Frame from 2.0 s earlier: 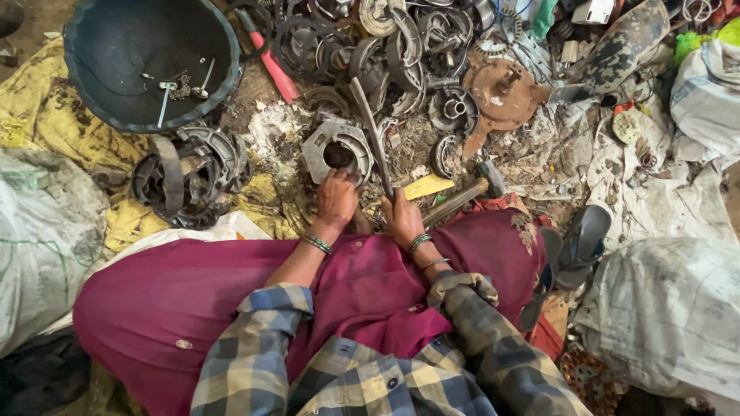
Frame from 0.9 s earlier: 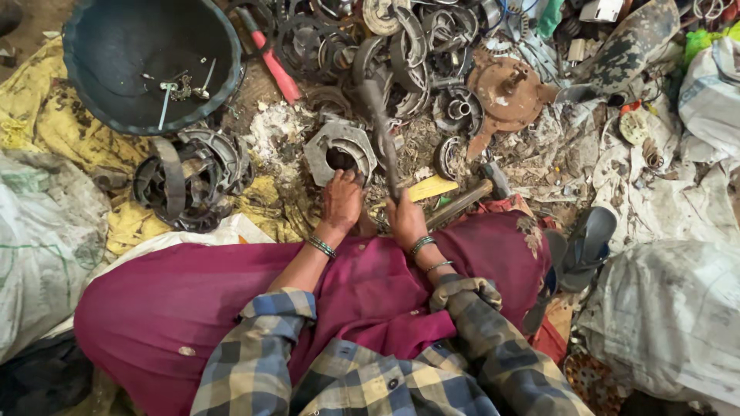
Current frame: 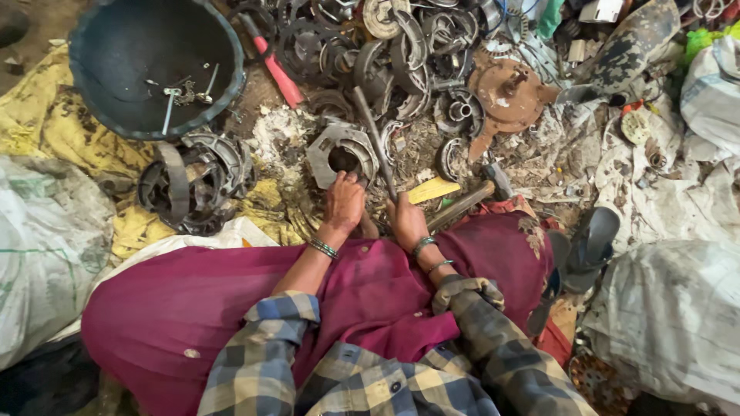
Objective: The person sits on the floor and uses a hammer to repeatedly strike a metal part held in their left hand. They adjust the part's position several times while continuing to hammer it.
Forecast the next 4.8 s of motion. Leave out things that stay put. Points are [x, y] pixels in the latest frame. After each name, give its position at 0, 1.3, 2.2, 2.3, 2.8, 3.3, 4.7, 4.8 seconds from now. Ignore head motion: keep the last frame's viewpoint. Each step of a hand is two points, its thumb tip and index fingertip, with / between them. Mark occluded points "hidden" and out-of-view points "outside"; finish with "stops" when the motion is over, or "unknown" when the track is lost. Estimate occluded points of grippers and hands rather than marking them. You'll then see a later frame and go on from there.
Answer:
long curved metal striking blade: [376, 142] [407, 137] [377, 142] [385, 137] [398, 135] [385, 137] [384, 133] [402, 139]
right hand: [387, 200]/[399, 201] [397, 198]/[406, 193] [390, 202]/[401, 200] [389, 196]/[401, 197] [396, 198]/[405, 198] [393, 199]/[409, 187] stops

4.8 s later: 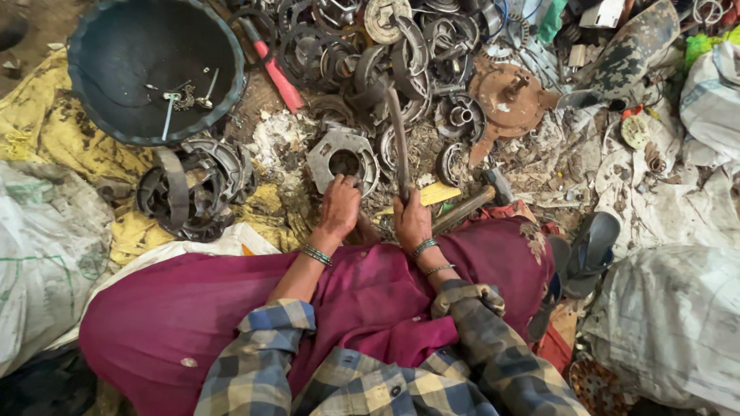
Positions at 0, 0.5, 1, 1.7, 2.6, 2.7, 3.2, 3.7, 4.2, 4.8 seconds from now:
long curved metal striking blade: [401, 143] [382, 144] [376, 141] [464, 150] [450, 139] [457, 149] [491, 169] [466, 135] [492, 152] [388, 127]
curved metal brake shoe: [368, 168] [365, 167] [351, 165] [352, 165] stops
left hand: [358, 195]/[358, 192] [354, 198]/[356, 193] [339, 181]/[334, 165] [336, 184]/[334, 163] [334, 171]/[334, 175] [332, 177]/[338, 163] [334, 177]/[337, 168] [335, 169]/[333, 178] stops
right hand: [396, 199]/[406, 191] [391, 201]/[403, 196] [389, 202]/[399, 202] [406, 200]/[409, 197] [409, 206]/[411, 204] [408, 204]/[411, 200] [418, 200]/[413, 198] [415, 195]/[419, 191] [418, 195]/[414, 193] [394, 198]/[405, 193]

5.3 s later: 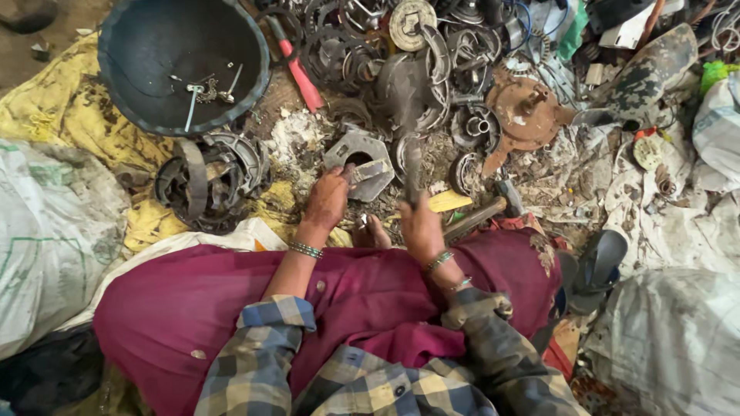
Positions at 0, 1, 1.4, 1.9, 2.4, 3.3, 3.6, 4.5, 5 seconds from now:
long curved metal striking blade: [410, 136] [487, 184] [433, 126] [418, 133] [410, 133] [390, 160] [419, 136] [431, 134] [407, 145]
curved metal brake shoe: [364, 172] [366, 167] [356, 156] stops
left hand: [349, 176]/[350, 169] [348, 179]/[351, 159] [341, 164]/[339, 168] [337, 173]/[343, 158] [338, 173]/[342, 154] [336, 174]/[339, 160] [337, 174]/[339, 157] [340, 169]/[344, 152] [337, 172]/[345, 152]
right hand: [405, 204]/[415, 203] [429, 208]/[428, 209] [424, 204]/[431, 200] [420, 207]/[427, 209] [415, 205]/[426, 197] [401, 210]/[412, 205] [409, 207]/[418, 203] [423, 206]/[428, 203] [411, 210]/[420, 204]

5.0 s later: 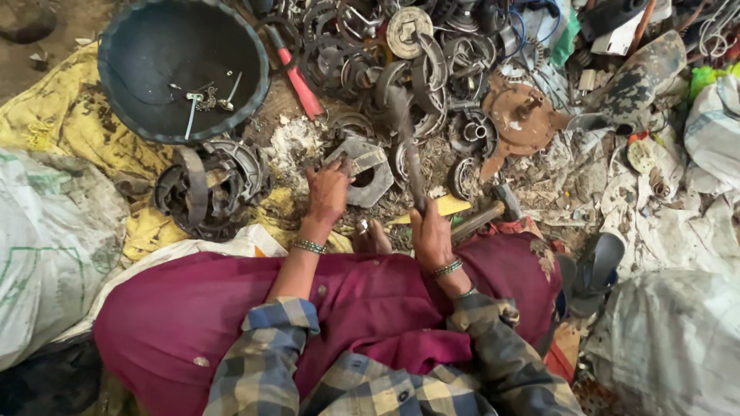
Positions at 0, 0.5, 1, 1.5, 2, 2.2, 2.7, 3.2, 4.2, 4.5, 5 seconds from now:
long curved metal striking blade: [410, 150] [389, 146] [413, 146] [437, 151] [431, 161] [390, 152] [391, 145] [395, 150] [409, 147] [438, 138] [442, 134]
curved metal brake shoe: [360, 163] [359, 161] [361, 166] [364, 169] [365, 167] [366, 166] [365, 162] [362, 164] [371, 171] [374, 170] [389, 170]
left hand: [341, 177]/[349, 157] [340, 172]/[347, 155] [341, 180]/[349, 163] [343, 179]/[349, 165] [340, 179]/[349, 164] [343, 177]/[349, 165] [336, 185]/[344, 171] [339, 181]/[347, 165] [373, 181]/[368, 164] [366, 166]/[364, 169] [388, 156]/[380, 166]
right hand: [414, 214]/[423, 208] [408, 214]/[417, 209] [414, 211]/[419, 205] [417, 210]/[422, 206] [415, 211]/[420, 203] [399, 209]/[409, 208] [403, 212]/[412, 207] [406, 215]/[414, 211] [409, 209]/[415, 210] [424, 222]/[428, 221] [432, 225]/[434, 224]

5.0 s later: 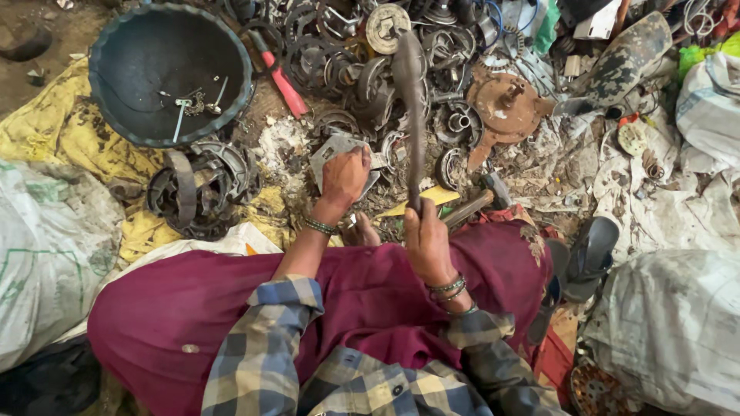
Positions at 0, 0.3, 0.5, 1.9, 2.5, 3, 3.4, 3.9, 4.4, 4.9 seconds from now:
long curved metal striking blade: [416, 122] [380, 139] [425, 116] [378, 145] [409, 130] [382, 130] [371, 144] [371, 142] [369, 134] [369, 135]
right hand: [412, 215]/[415, 214] [390, 202]/[400, 204] [414, 205]/[412, 206] [390, 202]/[402, 200] [412, 201]/[420, 203] [393, 201]/[401, 196] [386, 201]/[397, 199] stops

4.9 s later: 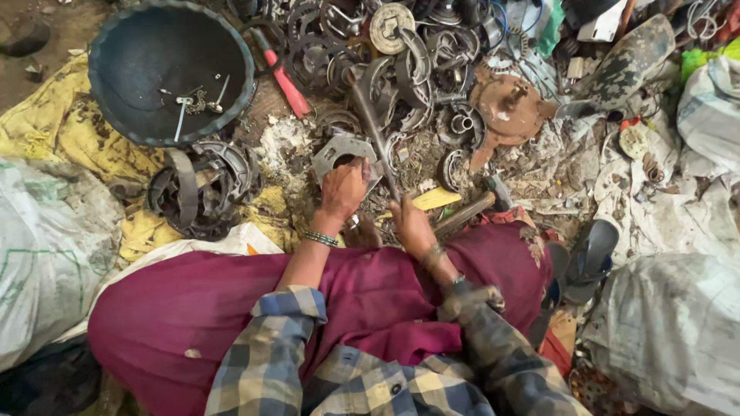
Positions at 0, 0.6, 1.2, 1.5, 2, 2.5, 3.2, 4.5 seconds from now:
long curved metal striking blade: [375, 139] [386, 136] [402, 121] [402, 134] [412, 128] [421, 124] [396, 135] [456, 147]
right hand: [392, 200]/[398, 205] [396, 196]/[405, 198] [406, 194]/[413, 196] [404, 197]/[410, 200] [409, 202]/[410, 204] [412, 199]/[410, 203] [400, 196]/[403, 198] [422, 201]/[418, 205]

